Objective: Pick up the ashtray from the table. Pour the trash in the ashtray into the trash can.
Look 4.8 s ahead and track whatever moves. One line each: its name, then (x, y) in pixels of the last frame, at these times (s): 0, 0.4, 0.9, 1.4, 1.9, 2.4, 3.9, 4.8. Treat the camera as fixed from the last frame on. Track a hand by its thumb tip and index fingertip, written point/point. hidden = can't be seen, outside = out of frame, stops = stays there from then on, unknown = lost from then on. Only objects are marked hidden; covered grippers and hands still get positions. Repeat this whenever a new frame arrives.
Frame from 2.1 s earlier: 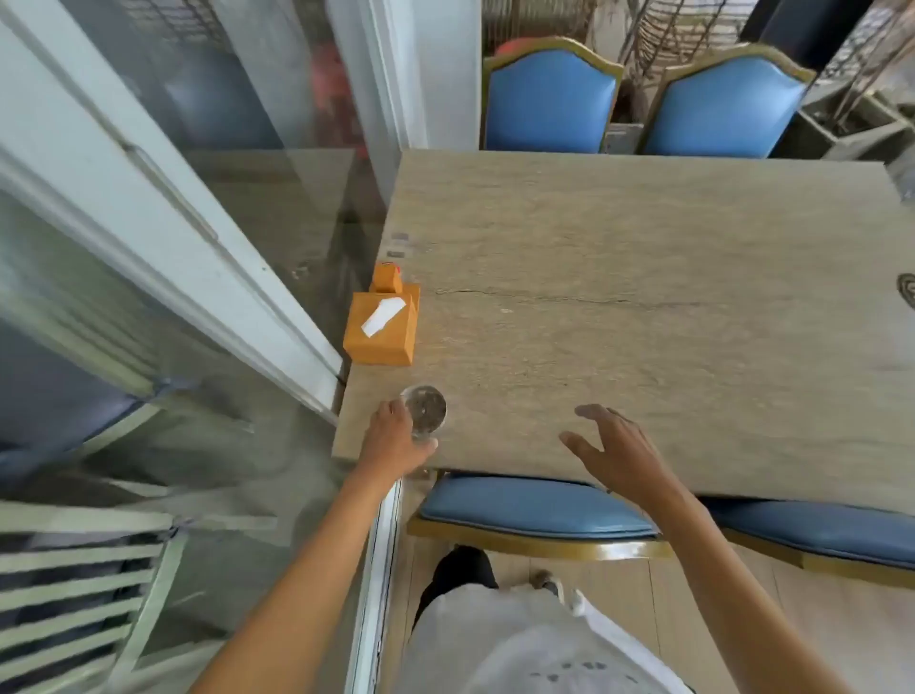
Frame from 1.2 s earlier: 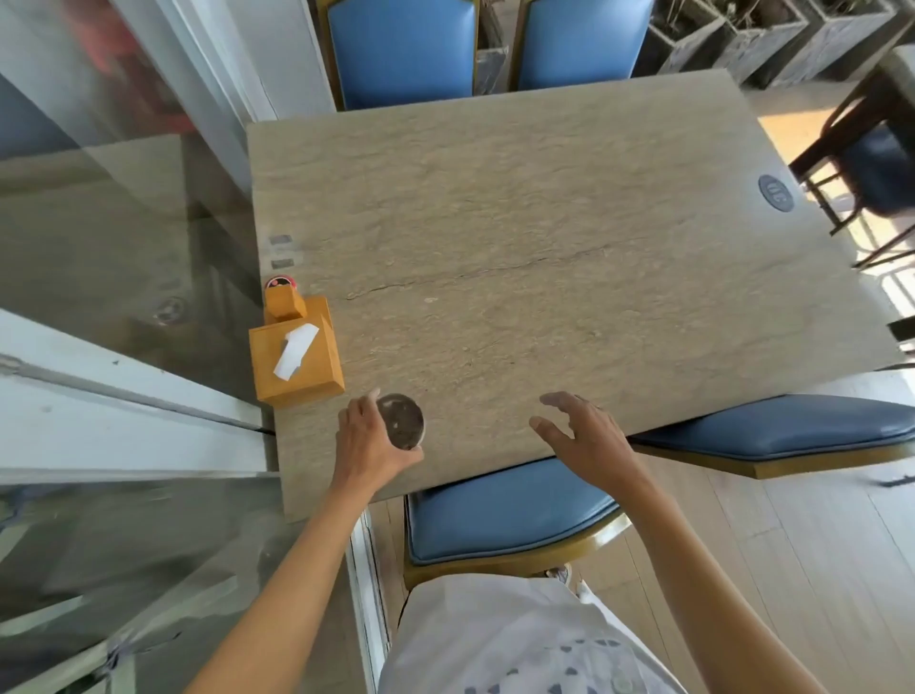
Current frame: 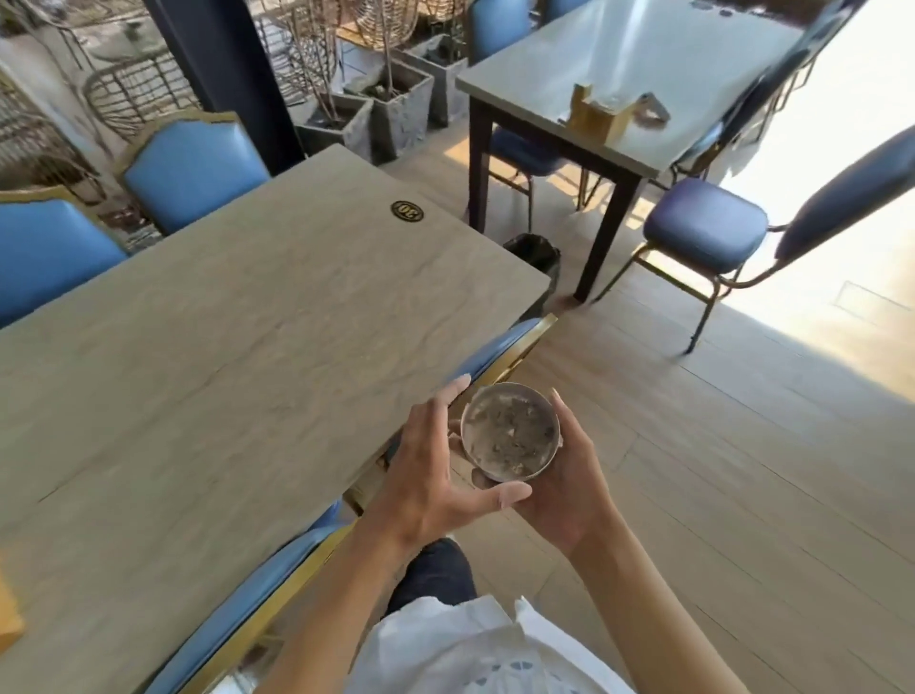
round metal ashtray: (510, 432) (611, 343) (666, 252) (689, 179) (625, 152) (569, 162) (521, 252) (520, 264)
left hand: (524, 491)/(467, 376) (555, 342)/(533, 307) (593, 257)/(583, 243) (631, 212)/(618, 205) (579, 198)/(563, 203) (539, 219)/(530, 230) (500, 279)/(497, 283) (500, 281)/(494, 287)
right hand: (543, 390)/(482, 404) (637, 309)/(584, 330) (686, 226)/(638, 251) (703, 151)/(662, 183) (628, 132)/(606, 160) (568, 153)/(557, 168) (508, 241)/(517, 261) (511, 270)/(517, 265)

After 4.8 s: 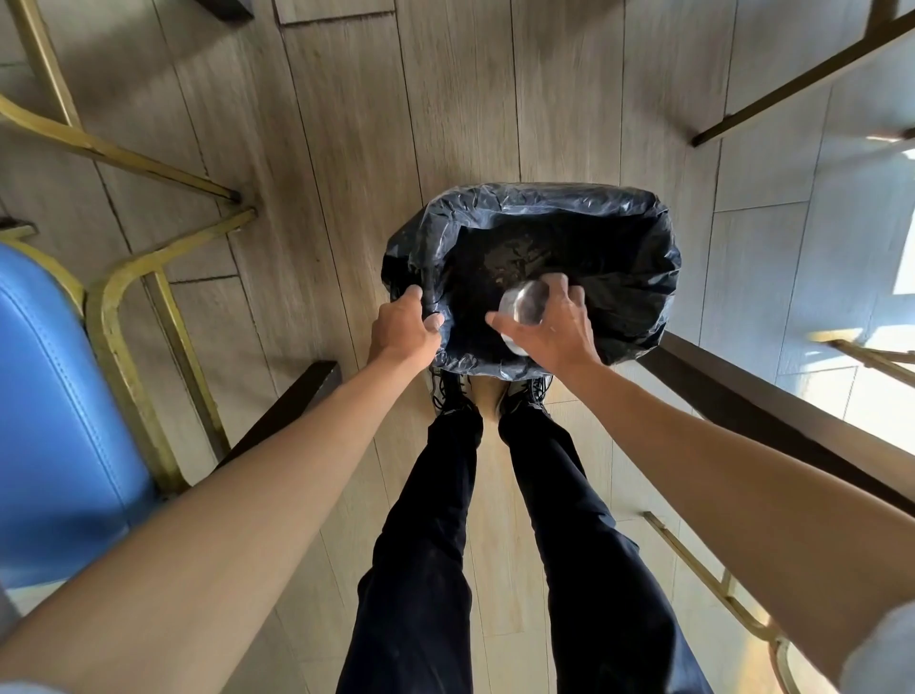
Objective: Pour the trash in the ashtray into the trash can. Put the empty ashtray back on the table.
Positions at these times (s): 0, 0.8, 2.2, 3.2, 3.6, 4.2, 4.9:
round metal ashtray: (528, 315) (543, 315) outside hidden hidden hidden hidden
left hand: (436, 313)/(421, 303) (436, 313)/(414, 294) outside unknown
right hand: (487, 316)/(539, 283) (534, 275)/(533, 288) unknown

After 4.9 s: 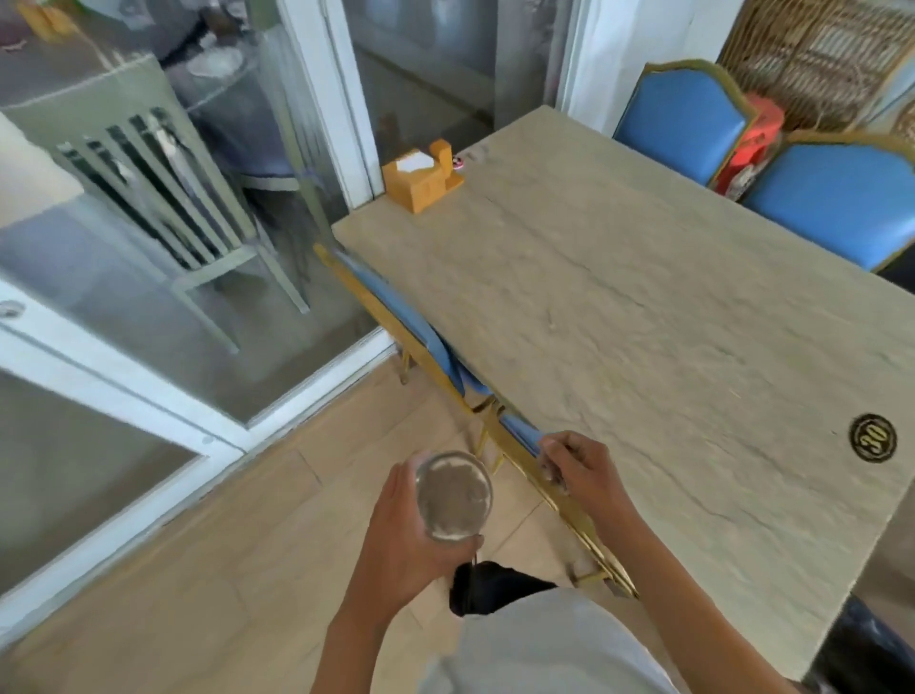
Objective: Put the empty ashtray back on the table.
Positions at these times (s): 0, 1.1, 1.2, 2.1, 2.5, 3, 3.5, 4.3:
round metal ashtray: (453, 495) (481, 282) (488, 284) (581, 273) (604, 268) (615, 256) (626, 248) (627, 246)
left hand: (483, 548)/(441, 453) (473, 332)/(503, 286) (480, 332)/(509, 288) (568, 315)/(577, 277) (595, 308)/(599, 271) (609, 294)/(595, 255) (622, 284)/(610, 250) (557, 303)/(559, 279)
right hand: (548, 441)/(537, 457) (548, 360)/(552, 365) (549, 364)/(562, 369) (616, 359)/(645, 374) (616, 362)/(645, 376) (617, 360)/(645, 376) stops

